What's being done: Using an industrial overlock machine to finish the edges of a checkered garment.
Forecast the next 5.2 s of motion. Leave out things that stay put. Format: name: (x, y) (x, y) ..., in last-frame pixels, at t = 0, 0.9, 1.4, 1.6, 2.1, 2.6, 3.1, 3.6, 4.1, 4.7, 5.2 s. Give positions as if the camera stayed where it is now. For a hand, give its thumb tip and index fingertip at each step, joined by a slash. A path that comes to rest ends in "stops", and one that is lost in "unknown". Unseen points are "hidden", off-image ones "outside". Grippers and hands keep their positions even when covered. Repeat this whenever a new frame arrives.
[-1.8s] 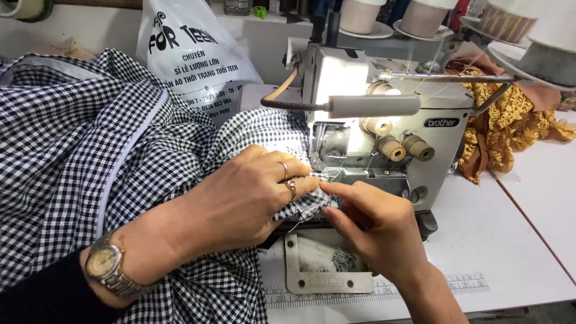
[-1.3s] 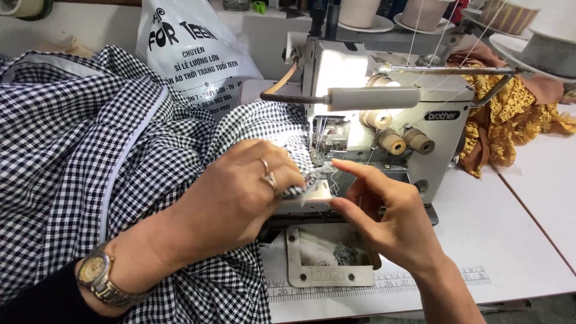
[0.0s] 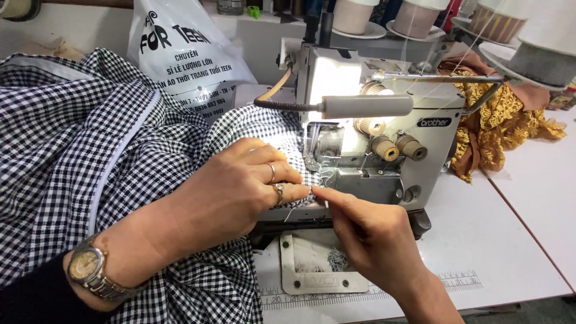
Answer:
black-and-white checkered garment: (162, 169) (161, 170) (160, 172) (158, 172) (159, 173) (160, 170) (160, 169) (164, 172) (160, 180) (155, 178) (155, 172)
left hand: (265, 189)/(308, 190) (287, 193)/(299, 195) (284, 194)/(302, 175) (272, 191)/(298, 176) (298, 191)/(288, 184) (294, 195)/(308, 189) (295, 190)/(309, 187) (302, 193)/(310, 184) (264, 206)/(262, 210) (292, 223)/(289, 221) (290, 201)/(304, 190)
right hand: (336, 211)/(316, 191) (345, 188)/(328, 174) (322, 189)/(316, 171) (319, 187)/(309, 170) (326, 183)/(317, 183) (337, 199)/(318, 184) (335, 193)/(318, 176) (334, 189)/(313, 173) (332, 194)/(310, 176) (311, 207)/(296, 198) (311, 212)/(302, 200)

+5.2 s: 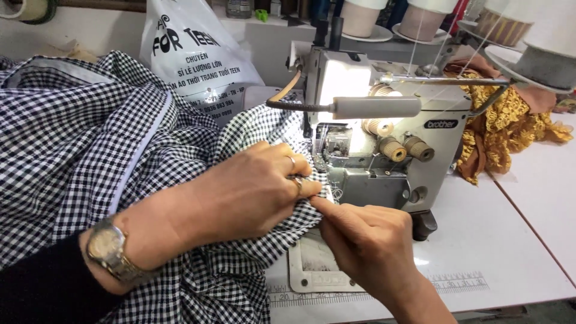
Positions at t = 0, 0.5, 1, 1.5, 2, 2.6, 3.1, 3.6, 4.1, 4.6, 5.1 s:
black-and-white checkered garment: (171, 171) (175, 173) (166, 186) (172, 180) (174, 174) (177, 172) (177, 174) (177, 172) (174, 185) (173, 186) (176, 179)
left hand: (303, 201)/(316, 191) (306, 194)/(318, 181) (288, 176)/(308, 176) (291, 193)/(312, 182) (299, 208)/(325, 185) (300, 189)/(328, 167) (298, 205)/(325, 180) (303, 185)/(298, 183) (273, 128)/(288, 118) (237, 244)/(278, 227) (299, 220)/(323, 186)
right hand: (324, 213)/(315, 201) (325, 211)/(320, 190) (282, 220)/(278, 217) (329, 237)/(304, 233) (325, 233)/(306, 227) (310, 219)/(307, 201) (345, 206)/(318, 206) (328, 190)/(316, 187) (310, 221)/(307, 208) (349, 208)/(336, 199) (342, 224)/(325, 218)

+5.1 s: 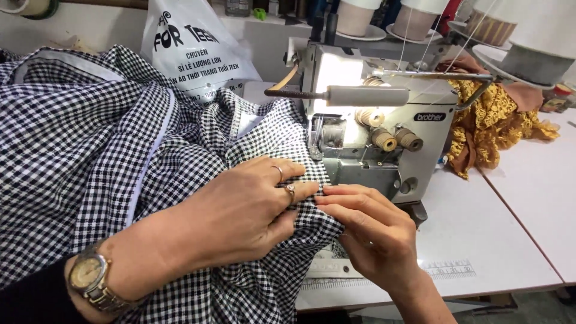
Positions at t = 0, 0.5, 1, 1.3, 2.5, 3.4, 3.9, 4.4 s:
black-and-white checkered garment: (178, 176) (177, 174) (176, 180) (174, 189) (162, 202) (183, 187) (182, 183) (179, 187)
left hand: (297, 214)/(319, 182) (291, 201)/(319, 175) (307, 233)/(312, 171) (290, 315)/(270, 269) outside (297, 225)/(318, 194) (297, 217)/(323, 187) (288, 195)/(315, 177)
right hand: (338, 217)/(322, 212) (328, 204)/(315, 197) (328, 198)/(318, 181) (329, 205)/(334, 183) (309, 206)/(301, 197) (327, 231)/(316, 225) (337, 212)/(319, 211) (321, 201)/(313, 194)

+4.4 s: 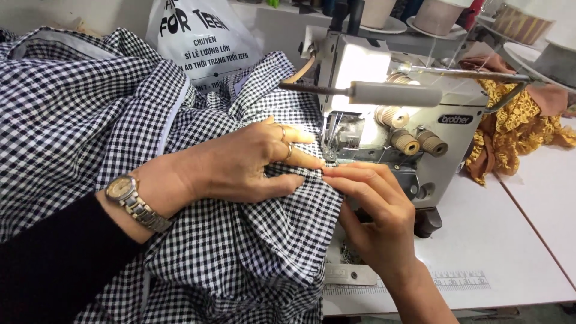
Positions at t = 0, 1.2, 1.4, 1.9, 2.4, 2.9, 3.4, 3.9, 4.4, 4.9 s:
black-and-white checkered garment: (187, 167) (193, 177) (183, 172) (189, 169) (194, 164) (193, 162) (197, 166) (185, 180) (186, 169) (184, 169)
left hand: (299, 182)/(328, 166) (286, 235)/(313, 212) (285, 237)/(311, 231) (352, 249)/(330, 210) (294, 222)/(340, 180) (291, 202)/(338, 172) (295, 183)/(330, 165) (270, 226)/(271, 238) (326, 287)/(331, 273) (364, 280)/(354, 227)
right hand: (333, 191)/(325, 183) (276, 310)/(267, 291) (285, 307)/(286, 295) (343, 230)/(333, 194) (347, 216)/(328, 206) (346, 199)/(328, 189) (338, 189)/(331, 170) (355, 190)/(357, 179) (288, 319)/(290, 278) (354, 202)/(334, 197)

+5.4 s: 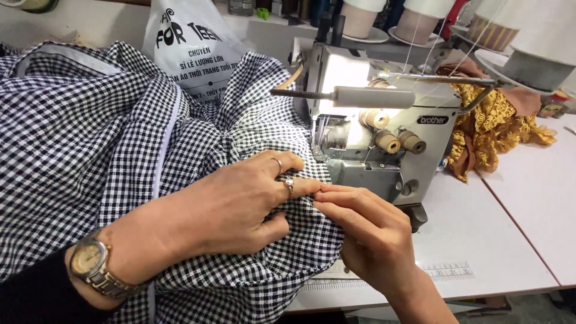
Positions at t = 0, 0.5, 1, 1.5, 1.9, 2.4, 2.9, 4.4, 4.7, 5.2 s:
left hand: (286, 217)/(326, 182) (275, 196)/(328, 173) (277, 180)/(325, 169) (301, 240)/(302, 229) (302, 223)/(322, 195) (278, 207)/(303, 196) (314, 189)/(302, 191) (275, 231)/(257, 214) (272, 236)/(241, 192) (262, 233)/(260, 221)
right hand: (346, 212)/(318, 207) (337, 197)/(317, 193) (325, 192)/(317, 183) (329, 191)/(317, 179) (344, 207)/(333, 210) (327, 221)/(327, 219) (327, 208)/(326, 206) (323, 202)/(317, 192) (327, 201)/(321, 194) (327, 202)/(322, 196)

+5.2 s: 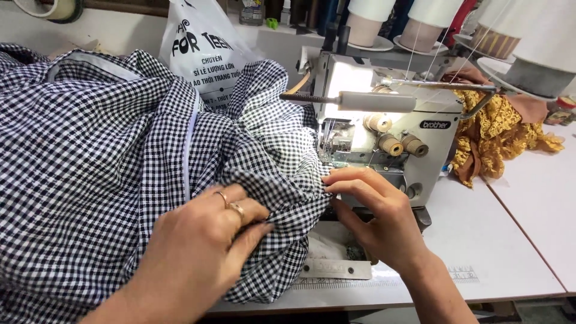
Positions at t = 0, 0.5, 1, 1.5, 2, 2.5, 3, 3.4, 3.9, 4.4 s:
black-and-white checkered garment: (193, 176) (195, 176) (196, 174) (197, 171) (200, 164) (198, 169) (196, 164) (194, 152) (192, 157) (185, 177)
left hand: (270, 228)/(267, 217) (328, 237)/(336, 238) (302, 205)/(289, 210) (303, 197)/(320, 188) (313, 175)/(291, 183) (301, 145)/(293, 155) (277, 119)/(260, 143) (271, 118)/(253, 107) (270, 120)/(255, 111) (308, 204)/(288, 186)
right hand: (331, 200)/(326, 194) (332, 210)/(319, 191) (337, 223)/(332, 218) (330, 218)/(338, 214) (329, 197)/(331, 191) (326, 184)/(322, 179) (328, 183)/(324, 178) (329, 182)/(324, 177) (325, 183)/(320, 177) (330, 192)/(323, 184)

